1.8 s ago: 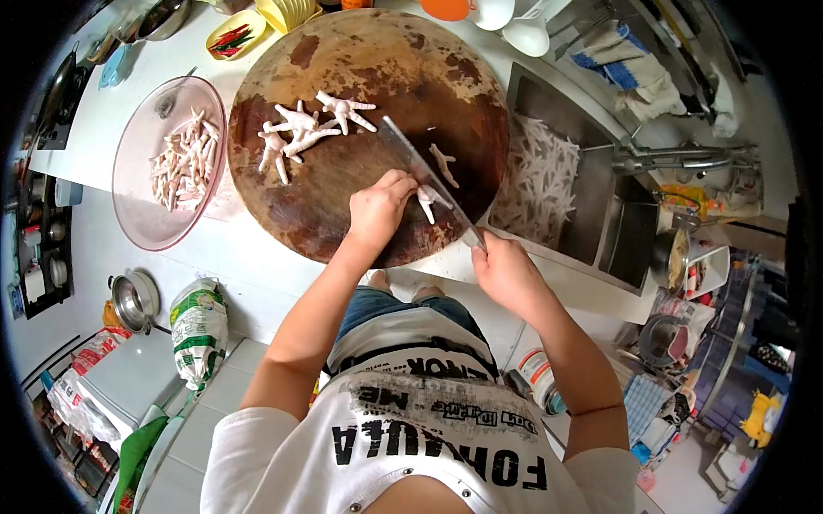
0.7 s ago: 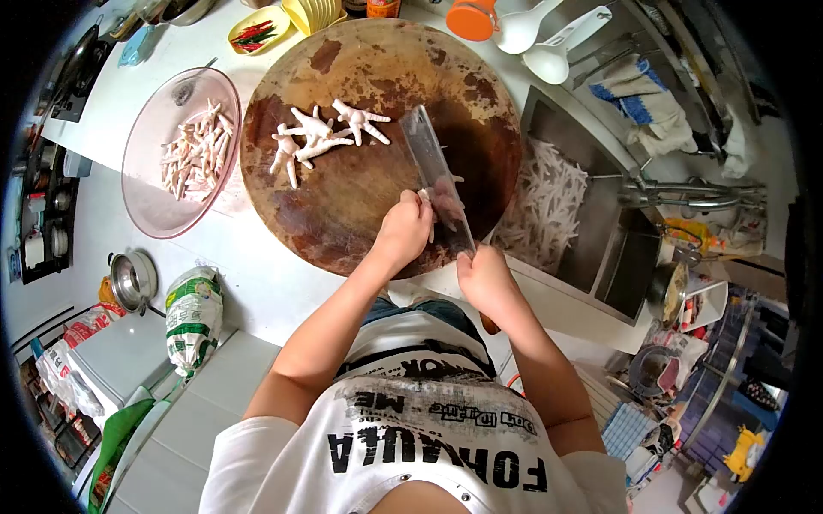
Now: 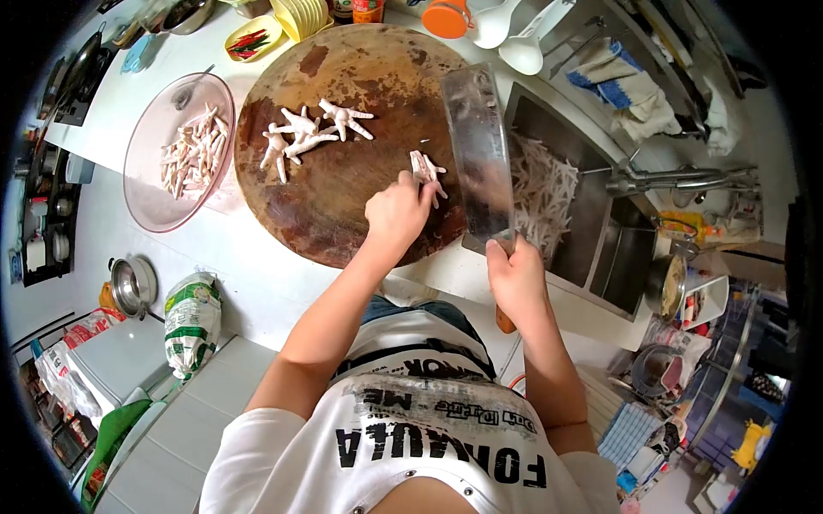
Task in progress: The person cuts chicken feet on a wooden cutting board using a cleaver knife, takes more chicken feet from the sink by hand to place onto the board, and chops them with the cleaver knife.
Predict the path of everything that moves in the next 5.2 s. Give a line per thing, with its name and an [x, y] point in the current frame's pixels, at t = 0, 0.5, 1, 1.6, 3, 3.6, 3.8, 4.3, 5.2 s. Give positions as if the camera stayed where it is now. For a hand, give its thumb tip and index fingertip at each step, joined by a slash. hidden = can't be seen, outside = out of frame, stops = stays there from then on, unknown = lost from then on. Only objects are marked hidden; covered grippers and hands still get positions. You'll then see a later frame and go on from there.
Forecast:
cleaver with wooden handle: [480, 157] [478, 177] [446, 187] [419, 196] [407, 159] [421, 169] [413, 155] [514, 170] [429, 142]
raw chicken foot: [422, 173] [374, 213] [408, 203] [409, 209] [408, 188] [408, 190] [402, 201] [433, 180] hidden
left hand: [428, 182]/[407, 183] [379, 191]/[390, 181] [411, 207]/[400, 216] [398, 201]/[397, 191] [397, 183]/[395, 170] [398, 183]/[403, 175] [391, 199]/[395, 192] [418, 177]/[443, 165] [320, 114]/[309, 104]
right hand: [490, 243]/[492, 258] [500, 262]/[501, 265] [462, 258]/[465, 263] [456, 267]/[454, 255] [445, 232]/[445, 234] [450, 227]/[454, 243] [444, 221]/[450, 228] [525, 243]/[530, 259] [444, 189]/[444, 195]

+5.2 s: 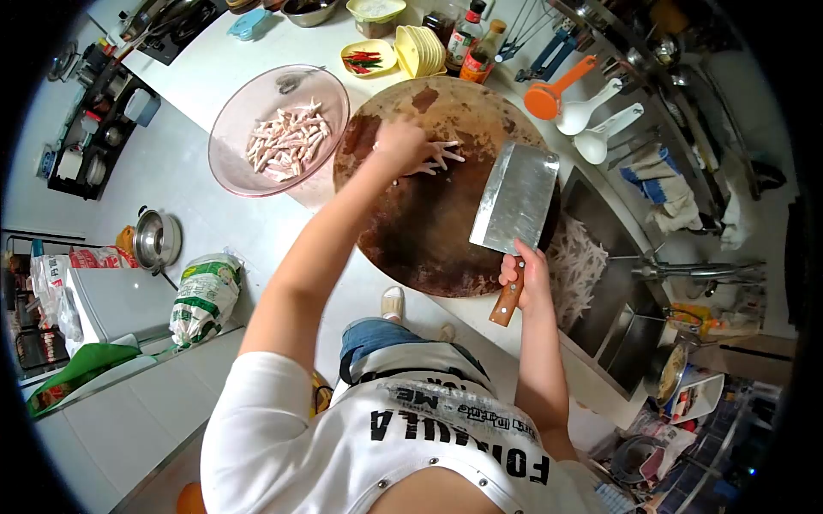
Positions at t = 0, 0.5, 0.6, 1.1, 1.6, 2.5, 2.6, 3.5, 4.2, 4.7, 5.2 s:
cleaver with wooden handle: [514, 199] [552, 233] [544, 229] [534, 227] [550, 228] [549, 242] [547, 242] [510, 242] [501, 241] [500, 223] [497, 204]
raw chicken foot: [435, 153] [482, 207] [481, 206] [493, 221] [488, 215] [487, 244] [495, 247] [494, 261] [499, 251] stops
left hand: [427, 149]/[417, 136] [478, 198]/[471, 180] [477, 206]/[457, 199] [484, 212]/[486, 189] [486, 218]/[479, 211] [483, 244]/[464, 245] [492, 247]/[474, 262] [491, 248]/[484, 244] [491, 250]/[486, 248] [492, 247]/[488, 249] [493, 243]/[487, 246]
right hand: [517, 239]/[515, 245] [542, 285]/[541, 292] [537, 286]/[536, 294] [532, 286]/[531, 289] [544, 287]/[542, 288] [543, 300]/[541, 305] [542, 301]/[539, 305] [522, 313]/[523, 302] [522, 311]/[525, 293] [521, 288]/[518, 279] [515, 264]/[516, 269]

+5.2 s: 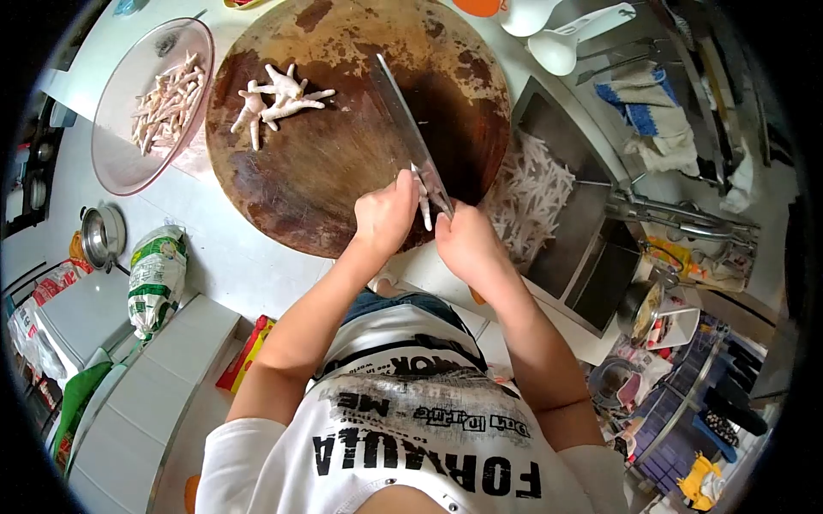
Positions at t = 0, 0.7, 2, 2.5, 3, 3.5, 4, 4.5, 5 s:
cleaver with wooden handle: [411, 135] [405, 120] [391, 134] [412, 164] [416, 160] [501, 133] [542, 170] [527, 174] [428, 127]
raw chicken foot: [422, 195] [406, 171] [395, 175] [397, 163] [397, 163] [412, 156] [428, 173] [291, 110] [161, 75]
cut chicken foot piece: hidden hidden [430, 159] [430, 159] [430, 159] [430, 159] [429, 187] hidden hidden
left hand: [413, 186]/[404, 191] [386, 164]/[382, 164] [377, 180]/[376, 175] [463, 25]/outside [468, 135]/[482, 68] [399, 166]/[384, 137] [420, 158]/[420, 144] [432, 172]/[437, 144] [163, 74]/[167, 56]
right hand: [441, 216]/[445, 219] [432, 205]/[437, 213] [430, 225]/[434, 235] [427, 204]/[435, 213] [430, 203]/[429, 204] [496, 213]/[498, 240] [523, 249]/[518, 281] [515, 253]/[506, 277] [441, 199]/[443, 223]

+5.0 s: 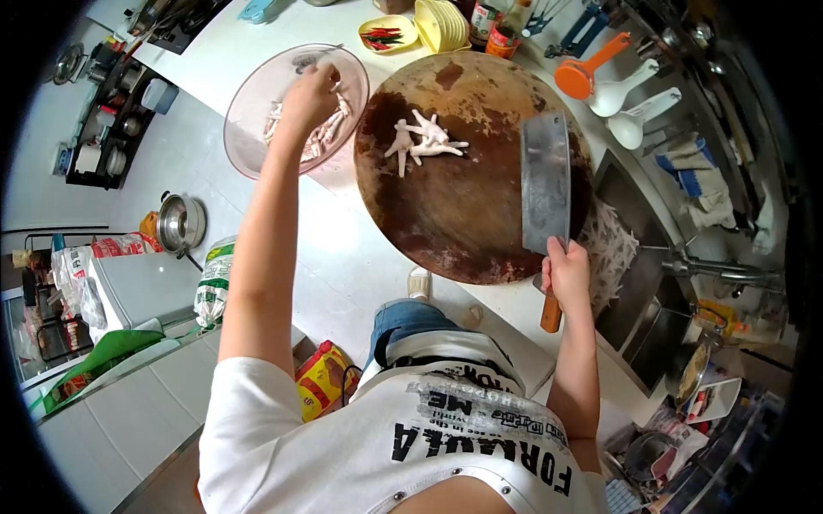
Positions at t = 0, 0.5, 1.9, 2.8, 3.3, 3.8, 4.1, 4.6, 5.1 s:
cleaver with wooden handle: [545, 182] [555, 180] [537, 200] [505, 147] [555, 151] [542, 225] [563, 208] [527, 207] [525, 219]
raw chicken foot: [431, 131] [455, 116] [515, 206] [516, 204] [550, 207] [511, 217] [510, 219] [507, 211] [507, 211]
left hand: [332, 87]/[335, 74] [451, 117]/[439, 123] [510, 194]/[504, 194] [505, 197]/[502, 193] [544, 197]/[539, 195] [501, 206]/[497, 203] [496, 215]/[491, 209] [537, 157]/[530, 140] [573, 184]/[574, 156]
right hand: [550, 237]/[549, 255] [558, 237]/[555, 256] [551, 267]/[551, 272] [533, 206]/[535, 214] [571, 231]/[569, 238] [554, 284]/[557, 302] [563, 281]/[563, 290] [525, 267]/[523, 267] [521, 260]/[519, 267]

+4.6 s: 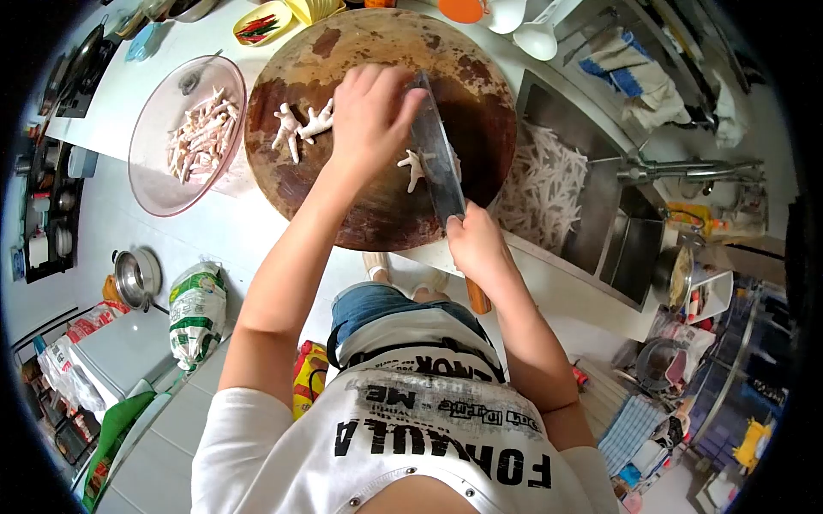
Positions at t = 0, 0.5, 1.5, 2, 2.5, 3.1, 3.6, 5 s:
cleaver with wooden handle: [436, 152] [435, 165] [474, 121] [467, 120] [463, 130] [447, 90] [477, 135] [518, 162]
raw chicken foot: [414, 164] [414, 164] [451, 128] [451, 133] [446, 136] [421, 84] hidden [418, 114]
left hand: [419, 93]/[407, 78] [478, 111]/[475, 81] [437, 127]/[436, 117] [437, 129]/[433, 125] [442, 139]/[433, 141] [439, 129]/[433, 125] [512, 96]/[506, 58] [437, 119]/[419, 88]
right hand: [451, 218]/[451, 218] [441, 212]/[444, 220] [484, 188]/[483, 202] [490, 181]/[490, 189] [490, 195]/[496, 210] [468, 147]/[480, 166] [486, 165]/[498, 188] [528, 235]/[534, 264]

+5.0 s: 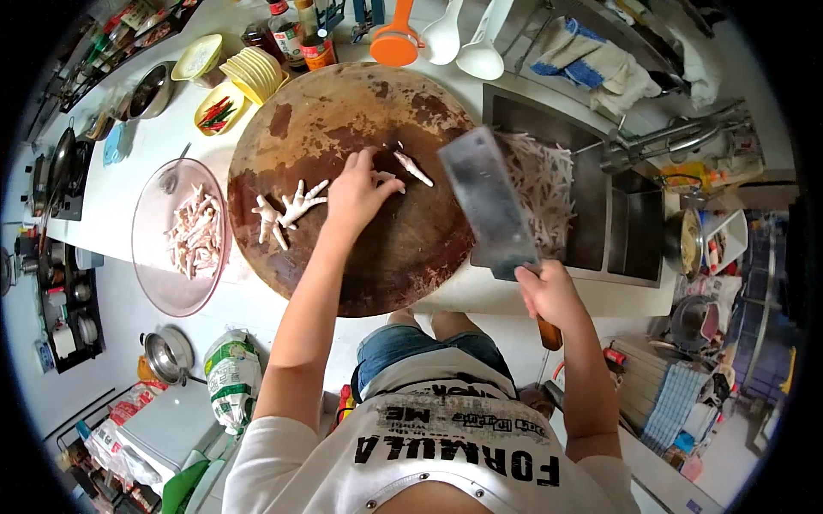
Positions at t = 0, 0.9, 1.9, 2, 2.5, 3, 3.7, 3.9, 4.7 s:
cleaver with wooden handle: [489, 202] [476, 177] [385, 181] [391, 174] [379, 205] [361, 214] [344, 188] [331, 165] [373, 196]
raw chicken foot: [301, 204] [301, 204] [350, 223] [349, 231] [359, 216] [358, 215] [363, 210] [362, 209] [369, 218]
left hand: [400, 179]/[376, 152] [394, 188]/[383, 183] [329, 223]/[338, 213] [342, 225]/[354, 213] [358, 225]/[347, 231] stops
right hand: [513, 273]/[524, 299] [497, 225]/[507, 239] [430, 222]/[436, 231] [434, 222]/[438, 232] [414, 275]/[418, 262] [403, 287]/[404, 266] [381, 262]/[383, 249] [368, 233]/[370, 226] [409, 268]/[416, 265]

